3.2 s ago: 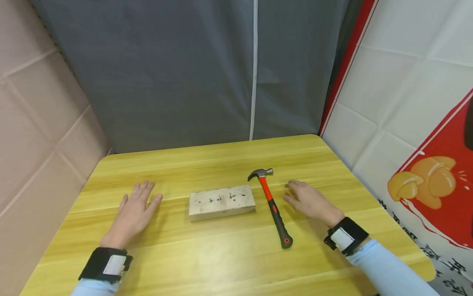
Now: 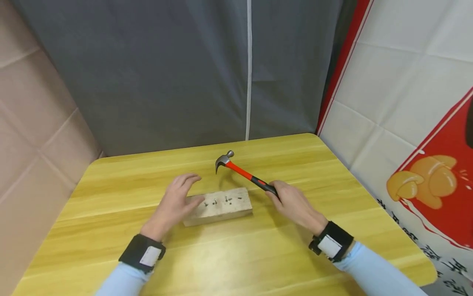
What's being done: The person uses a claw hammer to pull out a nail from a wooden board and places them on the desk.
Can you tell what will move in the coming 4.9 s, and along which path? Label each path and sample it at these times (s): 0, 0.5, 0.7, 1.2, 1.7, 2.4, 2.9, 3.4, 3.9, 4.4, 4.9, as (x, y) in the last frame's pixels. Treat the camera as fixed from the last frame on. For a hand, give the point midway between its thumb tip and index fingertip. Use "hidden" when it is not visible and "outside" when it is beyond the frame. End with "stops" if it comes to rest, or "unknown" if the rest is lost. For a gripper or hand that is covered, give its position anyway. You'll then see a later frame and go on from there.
red and black claw hammer: (253, 179) (236, 192) (231, 195) (229, 196) (227, 193) (222, 185) (218, 177) (218, 168) (227, 165) (230, 163) (233, 163)
left hand: (202, 189) (214, 187) (212, 188) (209, 191) (208, 193) (212, 193) (218, 194) (224, 188) (234, 189) (238, 190) (230, 190)
right hand: (269, 192) (255, 205) (252, 208) (250, 208) (251, 204) (244, 199) (234, 201) (230, 188) (227, 190) (230, 192) (235, 191)

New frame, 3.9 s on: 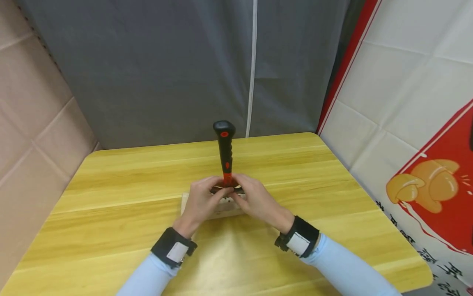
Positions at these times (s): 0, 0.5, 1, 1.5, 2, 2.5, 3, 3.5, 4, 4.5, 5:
red and black claw hammer: (227, 162) (230, 160) (234, 160) (246, 158) (236, 163) (228, 165) (231, 162) (245, 162) (255, 164) (262, 164) (263, 161)
left hand: (234, 186) (238, 188) (229, 188) (199, 193) (196, 202) (196, 202) (197, 202) (196, 202) (197, 202) (198, 201) (214, 194)
right hand: (227, 188) (229, 190) (235, 189) (246, 188) (243, 191) (239, 191) (235, 190) (238, 189) (242, 189) (245, 187) (243, 185)

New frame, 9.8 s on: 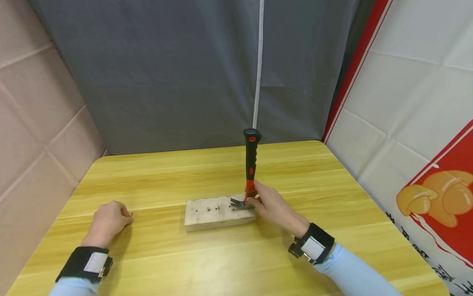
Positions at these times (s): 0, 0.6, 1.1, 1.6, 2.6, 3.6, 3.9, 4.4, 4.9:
red and black claw hammer: (251, 171) (240, 172) (232, 174) (223, 175) (222, 174) (238, 172) (242, 171) (249, 171) (254, 169)
left hand: (128, 221) (134, 213) (187, 207) (199, 213) (199, 213) (198, 213) (199, 214) (214, 204) (222, 205)
right hand: (247, 197) (243, 198) (239, 199) (235, 200) (227, 199) (232, 199) (234, 198) (236, 196) (239, 194)

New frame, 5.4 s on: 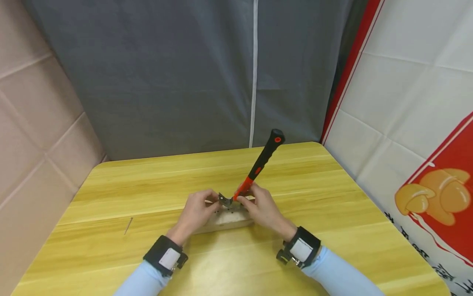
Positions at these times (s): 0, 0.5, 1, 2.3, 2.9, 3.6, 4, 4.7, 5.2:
red and black claw hammer: (254, 172) (254, 171) (248, 171) (235, 176) (231, 175) (204, 182) (199, 181) (203, 178) (223, 173)
thin metal nail: (220, 202) (218, 197) (198, 195) (138, 215) (136, 214) (134, 218) stops
left hand: (223, 205) (219, 201) (199, 200) (136, 220) (134, 220) (184, 210) (194, 212) stops
right hand: (239, 196) (239, 196) (236, 196) (231, 201) (229, 201) (219, 205) (216, 203) (214, 202) (221, 199)

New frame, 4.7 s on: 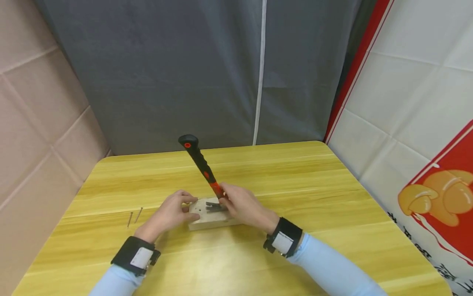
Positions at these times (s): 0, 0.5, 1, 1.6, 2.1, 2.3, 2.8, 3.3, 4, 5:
red and black claw hammer: (208, 175) (227, 171) (235, 171) (245, 169) (250, 167) (251, 167) (250, 167) (246, 168) (241, 169) (235, 172)
thin metal nail: (211, 208) (212, 207) (212, 206) (213, 204) (215, 200) (216, 200) (215, 198) (207, 191) (161, 208) (138, 213)
left hand: (199, 209) (199, 209) (199, 209) (206, 206) (216, 201) (217, 202) (217, 201) (207, 195) (159, 213) (138, 221)
right hand: (218, 199) (225, 196) (229, 196) (233, 193) (236, 191) (236, 191) (236, 191) (234, 192) (231, 194) (230, 196)

